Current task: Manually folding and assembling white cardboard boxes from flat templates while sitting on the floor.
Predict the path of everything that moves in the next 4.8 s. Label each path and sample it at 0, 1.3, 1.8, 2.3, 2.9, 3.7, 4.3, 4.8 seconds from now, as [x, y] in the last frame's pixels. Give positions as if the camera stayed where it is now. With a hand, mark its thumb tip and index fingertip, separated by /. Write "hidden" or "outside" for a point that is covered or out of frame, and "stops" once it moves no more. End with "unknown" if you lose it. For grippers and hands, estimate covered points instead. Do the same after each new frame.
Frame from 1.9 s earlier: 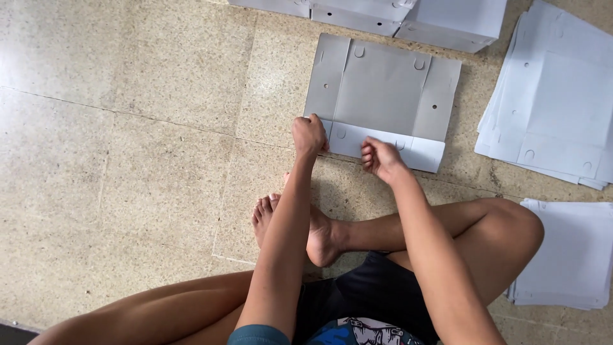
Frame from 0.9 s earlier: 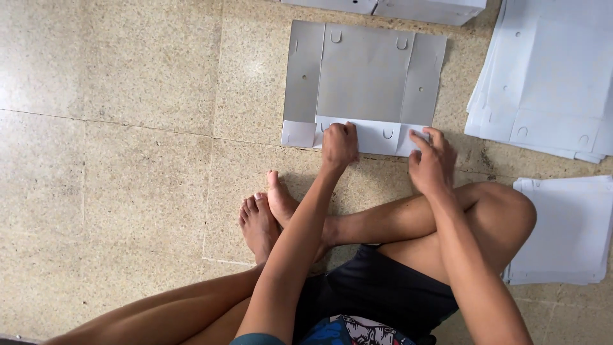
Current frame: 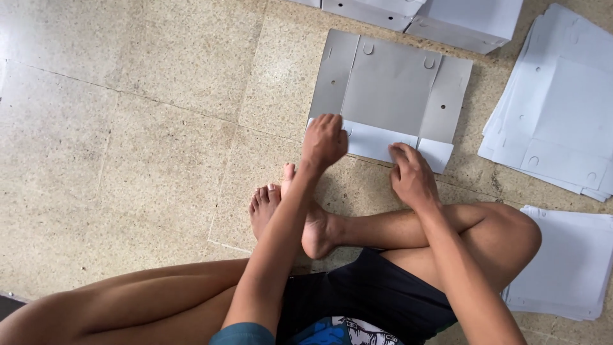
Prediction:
white cardboard box template with grey inside: [388, 96] [382, 87] [383, 92] [383, 97] [381, 93] [385, 112] [382, 109] [378, 110]
left hand: [338, 132]/[338, 130] [361, 158]/[374, 145] [341, 141]/[330, 125] [344, 118]/[349, 97] [385, 168]/[352, 123] [341, 146]/[339, 106] [359, 149]/[345, 118] [366, 160]/[345, 119]
right hand: [398, 167]/[390, 149] [407, 166]/[420, 144] [396, 166]/[391, 146] [429, 156]/[444, 140] [402, 168]/[409, 161] [412, 165]/[420, 162] [367, 185]/[373, 168] [406, 155]/[433, 145]

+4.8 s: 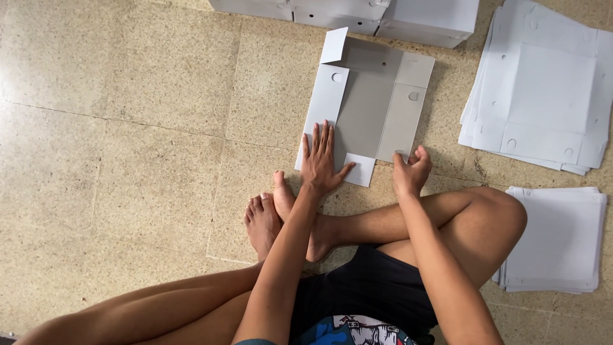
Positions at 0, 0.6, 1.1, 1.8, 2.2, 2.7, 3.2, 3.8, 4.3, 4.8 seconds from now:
white cardboard box template with grey inside: [364, 115] [361, 115] [356, 116] [359, 113] [364, 131] [363, 127] [361, 126] [357, 125] [359, 129] [358, 129]
left hand: [356, 164]/[333, 126] [354, 167]/[336, 127] [351, 168]/[361, 142] [349, 171]/[359, 147] [348, 170]/[351, 152] [358, 164]/[343, 135] [356, 162]/[341, 134] [355, 163]/[341, 134] [330, 154]/[323, 124] [288, 147]/[288, 131]
right hand: [395, 157]/[420, 145] [374, 155]/[385, 140] [374, 143]/[368, 131] [368, 128]/[371, 103] [368, 149]/[381, 125] [363, 146]/[381, 120] [416, 158]/[432, 144] [386, 123]/[399, 100] [362, 176]/[401, 152] [400, 178]/[417, 157]

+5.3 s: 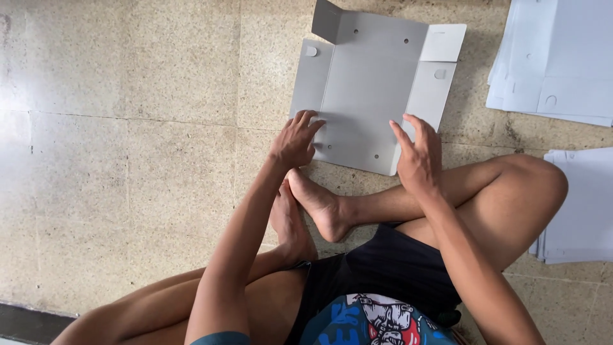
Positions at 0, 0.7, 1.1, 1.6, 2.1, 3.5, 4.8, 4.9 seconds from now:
white cardboard box template with grey inside: [367, 96] [353, 90] [365, 89] [354, 77] [355, 70] [349, 85] [344, 108] [346, 108]
left hand: [310, 148]/[322, 122] [305, 145]/[310, 135] [319, 118]/[320, 102] [341, 113]/[337, 111] [341, 68]/[338, 81] [337, 106]/[343, 85] [304, 81]/[314, 59] [304, 82]/[314, 68]
right hand: [408, 141]/[387, 124] [393, 154]/[396, 141] [404, 125]/[420, 103] [356, 91]/[363, 99] [396, 67]/[386, 88] [367, 83]/[364, 108] [380, 87]/[386, 45] [389, 89]/[388, 61]

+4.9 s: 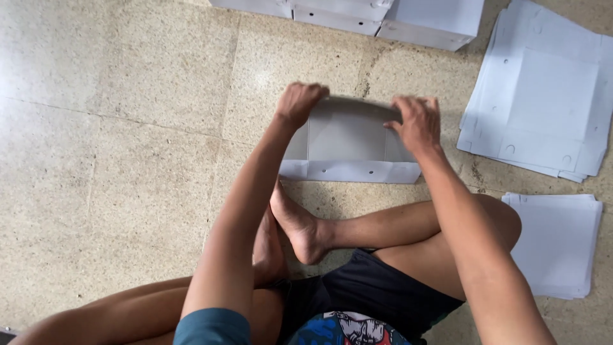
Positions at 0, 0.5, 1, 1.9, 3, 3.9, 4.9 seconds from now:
white cardboard box template with grey inside: [347, 137] [352, 141] [351, 140] [355, 124] [354, 123] [337, 116] [344, 128]
left hand: [308, 105]/[321, 94] [309, 127]/[319, 108] [345, 103]/[343, 100] [370, 61]/[370, 84] [325, 62]/[327, 83] [293, 66]/[293, 84] [347, 157]/[345, 136]
right hand: [390, 126]/[394, 101] [403, 135]/[392, 116] [381, 116]/[388, 111] [410, 63]/[396, 84] [411, 67]/[403, 90] [321, 69]/[321, 90] [405, 177]/[409, 164]

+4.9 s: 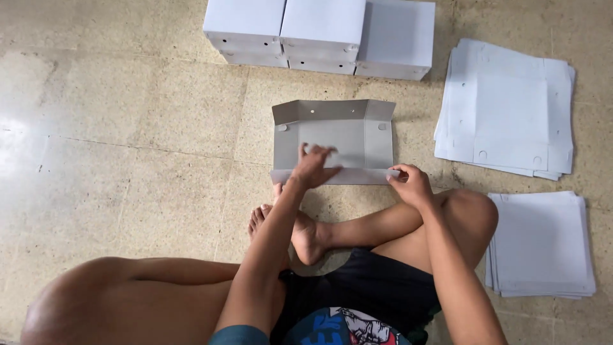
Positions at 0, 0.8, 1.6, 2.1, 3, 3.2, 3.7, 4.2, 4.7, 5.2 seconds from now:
left hand: [336, 168]/[333, 151] [353, 184]/[353, 180] [358, 186]/[362, 185] [351, 177]/[347, 175] [309, 175]/[284, 152] [309, 175]/[291, 152] [322, 163]/[310, 149] [287, 125]/[289, 109] [292, 112]/[292, 96] [288, 106]/[286, 103]
right hand: [388, 182]/[390, 172] [386, 186]/[389, 167] [381, 166]/[383, 170] [376, 176]/[376, 179] [384, 159]/[392, 148] [375, 164]/[385, 141] [372, 153]/[378, 137] [362, 100]/[362, 87] [351, 105]/[358, 103] [356, 105]/[366, 112]

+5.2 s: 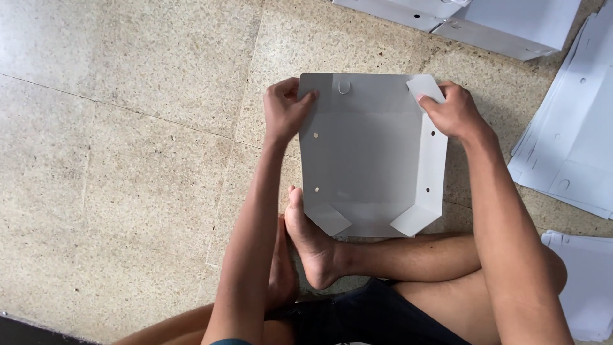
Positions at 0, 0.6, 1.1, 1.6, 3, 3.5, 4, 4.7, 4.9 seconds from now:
white cardboard box template with grey inside: [370, 158] [378, 165] [383, 177] [394, 183] [407, 173] [412, 172] [406, 168] [382, 166] [399, 185]
left hand: [319, 98]/[316, 91] [325, 109]/[340, 128] [310, 138]/[314, 118] [363, 218]/[344, 187] [370, 224]/[361, 195] [372, 220]/[369, 190] [359, 207]/[328, 182] [351, 201]/[325, 171] [378, 223]/[355, 182]
right hand: [421, 103]/[430, 110] [478, 100]/[441, 112] [464, 159]/[469, 125] [441, 221]/[450, 204] [444, 216]/[452, 204] [440, 224]/[449, 211] [429, 241]/[432, 218] [460, 198]/[479, 173] [434, 228]/[434, 199]

